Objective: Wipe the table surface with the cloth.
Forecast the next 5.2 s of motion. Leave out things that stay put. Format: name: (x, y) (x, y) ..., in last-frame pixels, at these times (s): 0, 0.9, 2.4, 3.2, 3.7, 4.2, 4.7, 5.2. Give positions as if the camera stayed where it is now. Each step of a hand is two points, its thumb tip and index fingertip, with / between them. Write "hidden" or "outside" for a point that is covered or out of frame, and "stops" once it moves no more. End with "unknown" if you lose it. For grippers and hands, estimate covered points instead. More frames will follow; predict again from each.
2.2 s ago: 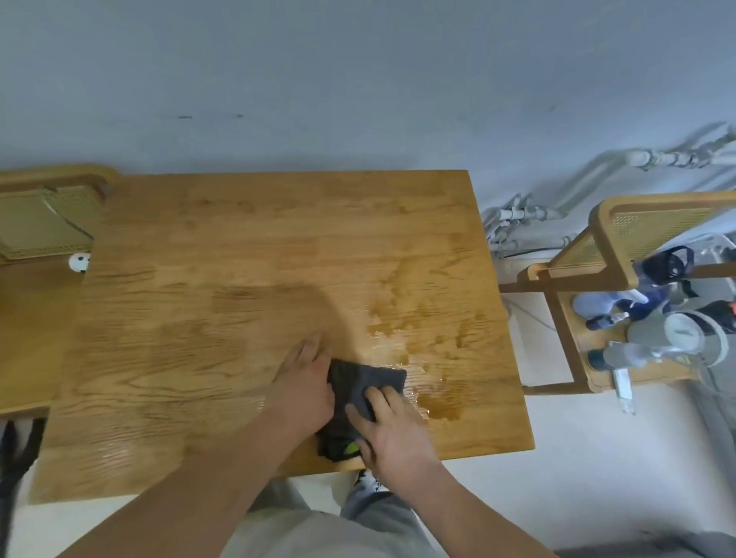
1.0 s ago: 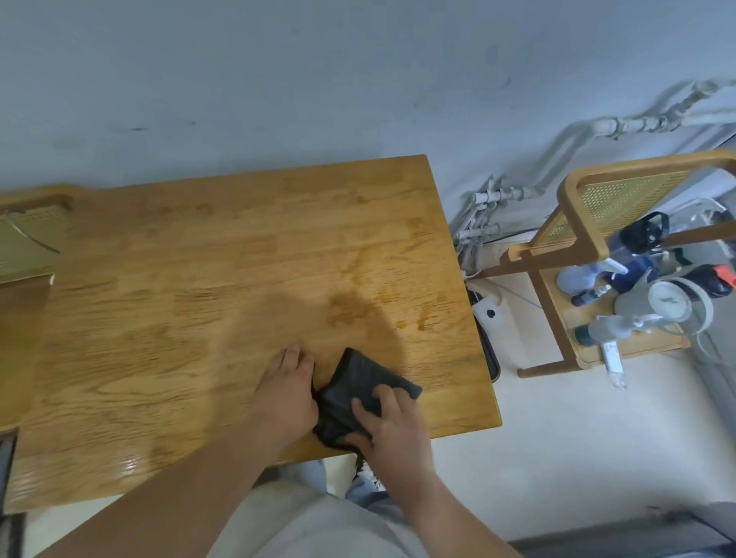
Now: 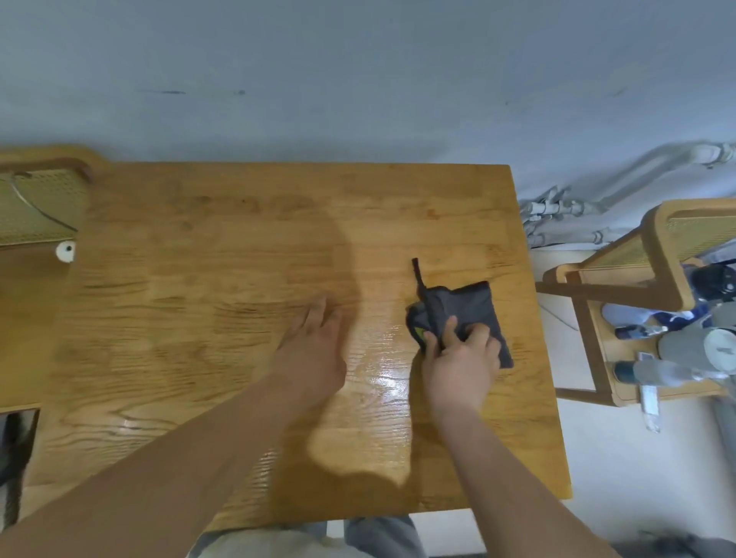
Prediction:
dark gray and green cloth: (458, 322) (471, 367) (459, 334) (452, 184) (423, 204) (447, 219) (450, 319) (449, 288)
left hand: (337, 353)/(336, 302) (375, 365)/(367, 312) (374, 318)/(365, 245) (383, 308)/(373, 225) (379, 307)/(369, 227) (376, 310)/(368, 229) (441, 321)/(395, 279) (431, 293)/(419, 242)
right hand: (434, 337)/(454, 326) (454, 400)/(465, 377) (462, 363)/(458, 335) (448, 198)/(453, 184) (425, 229)/(421, 210) (431, 238)/(443, 226) (457, 304)/(439, 314) (531, 286)/(533, 272)

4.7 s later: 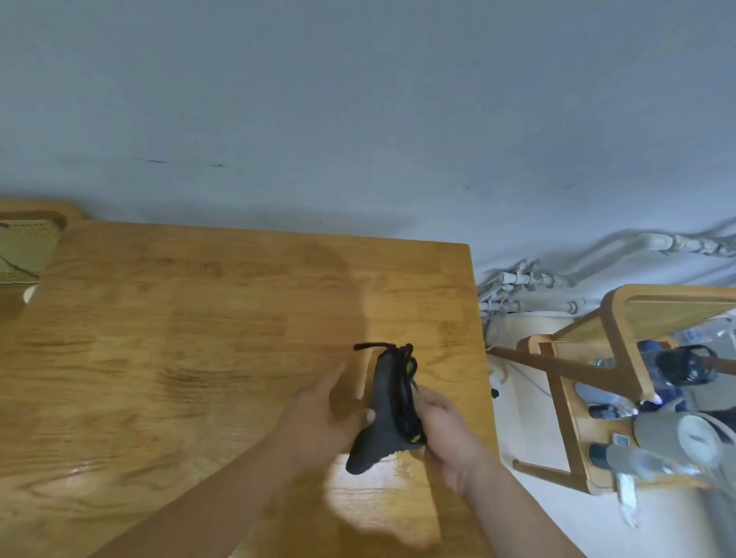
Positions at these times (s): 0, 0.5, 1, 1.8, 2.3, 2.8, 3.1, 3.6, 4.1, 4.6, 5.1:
dark gray and green cloth: (390, 405) (394, 370) (397, 273) (460, 256) (431, 247) (441, 262) (484, 433) (498, 542) (288, 436) (331, 472) (238, 524)
left hand: (378, 408)/(343, 355) (375, 374)/(367, 321) (405, 281)/(404, 254) (458, 265)/(466, 244) (431, 259)/(433, 235) (446, 279)/(444, 255) (474, 462)/(491, 432) outside/(509, 546) (293, 474)/(294, 428) (354, 505)/(346, 450) outside/(240, 524)
right hand: (397, 391)/(378, 399) (477, 373)/(483, 356) (466, 336)/(484, 300) (465, 333)/(478, 307) (469, 330)/(488, 311) (512, 385)/(506, 393) (535, 456)/(523, 477) (573, 552)/outside (451, 557)/(490, 530) outside/(502, 522) outside/(508, 521)

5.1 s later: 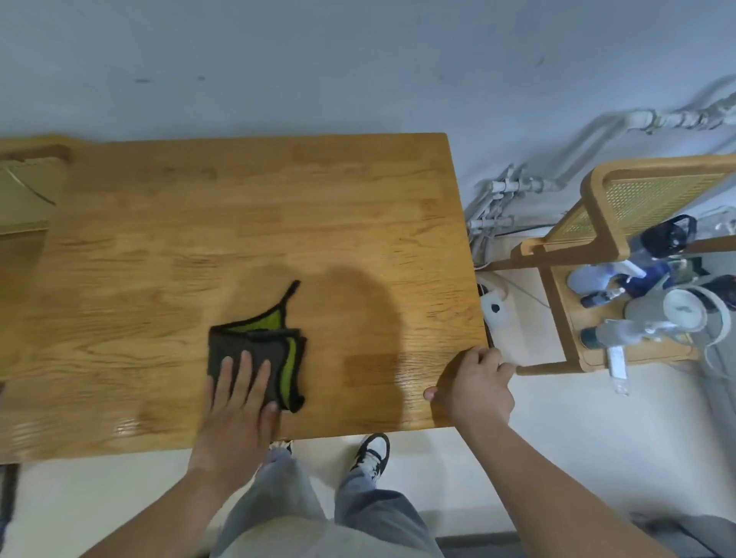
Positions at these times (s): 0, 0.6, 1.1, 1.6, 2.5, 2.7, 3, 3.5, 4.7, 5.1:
dark gray and green cloth: (255, 364) (258, 389) (431, 395) (443, 384) (294, 229) (328, 239) (309, 159) (256, 139) (337, 198) (185, 251)
left hand: (267, 401)/(258, 367) (256, 433)/(255, 394) (408, 438)/(429, 403) (433, 425)/(450, 388) (295, 255)/(301, 228) (326, 268)/(342, 242) (313, 177)/(321, 154) (258, 156)/(262, 136) (336, 223)/(350, 203) (208, 272)/(199, 246)
right hand: (428, 386)/(485, 344) (425, 388)/(483, 348) (476, 385)/(471, 360) (490, 378)/(474, 357) (392, 253)/(390, 225) (384, 231)/(388, 202) (377, 212)/(386, 178) (321, 220)/(349, 165) (353, 229)/(358, 215) (348, 326)/(345, 317)

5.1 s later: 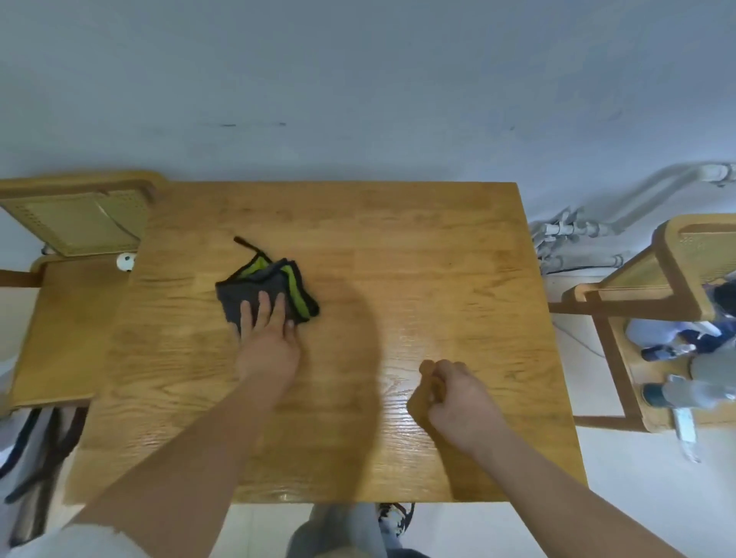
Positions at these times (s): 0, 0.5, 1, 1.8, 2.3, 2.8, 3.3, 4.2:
dark gray and green cloth: (267, 296) (211, 430) (145, 419) (257, 319) (296, 293) (302, 239) (263, 181) (261, 317)
left hand: (288, 318)/(278, 290) (221, 467)/(219, 428) (147, 457)/(149, 421) (250, 351)/(262, 319) (306, 321)/(306, 292) (312, 263)/(315, 235) (274, 197)/(268, 179) (248, 352)/(264, 325)
right hand: (435, 387)/(428, 375) (369, 436)/(366, 413) (248, 413)/(263, 379) (336, 349)/(361, 298) (396, 331)/(396, 290) (392, 302)/(398, 217) (391, 296)/(397, 212) (333, 293)/(341, 228)

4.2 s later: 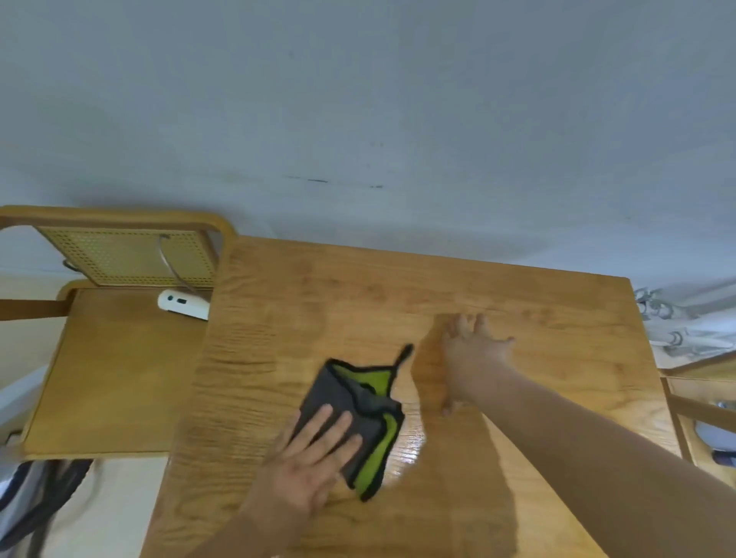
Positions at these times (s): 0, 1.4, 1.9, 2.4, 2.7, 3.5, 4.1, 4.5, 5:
dark gray and green cloth: (351, 423) (209, 390) outside (149, 507) outside (230, 249) (356, 237) (286, 232) (401, 253)
left hand: (338, 472)/(355, 435) (214, 431)/(219, 395) outside (125, 535)/(141, 494) outside (234, 255)/(224, 258) (348, 233)/(340, 246) (289, 230)/(282, 237) (412, 251)/(404, 248)
right hand: (445, 411)/(447, 323) (331, 398)/(348, 306) (242, 540)/(247, 480) (265, 448)/(278, 390) (214, 430)/(222, 369) (317, 334)/(318, 263) (318, 331)/(322, 263) (318, 332)/(325, 261) (497, 306)/(505, 282)

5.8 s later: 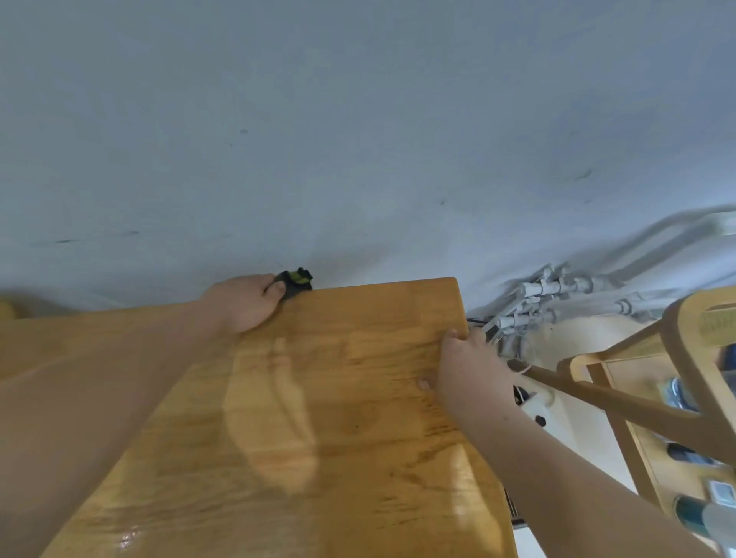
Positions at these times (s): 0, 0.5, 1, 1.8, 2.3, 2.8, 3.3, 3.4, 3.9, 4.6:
dark gray and green cloth: (287, 284) (410, 276) (450, 300) (448, 299) (447, 284) (471, 417) (473, 408) (468, 380) outside outside
left hand: (281, 282)/(278, 286) (421, 274)/(410, 276) (459, 341)/(480, 311) (403, 403)/(365, 314) (405, 395)/(368, 308) (402, 399)/(365, 313) outside/(440, 474) outside/(439, 467) outside outside
right hand: (422, 377)/(456, 331) (416, 375)/(449, 329) (509, 330)/(520, 297) (455, 308)/(463, 310) (448, 288)/(465, 296) (473, 440)/(493, 418) (478, 418)/(489, 426) (472, 387)/(481, 397) outside outside

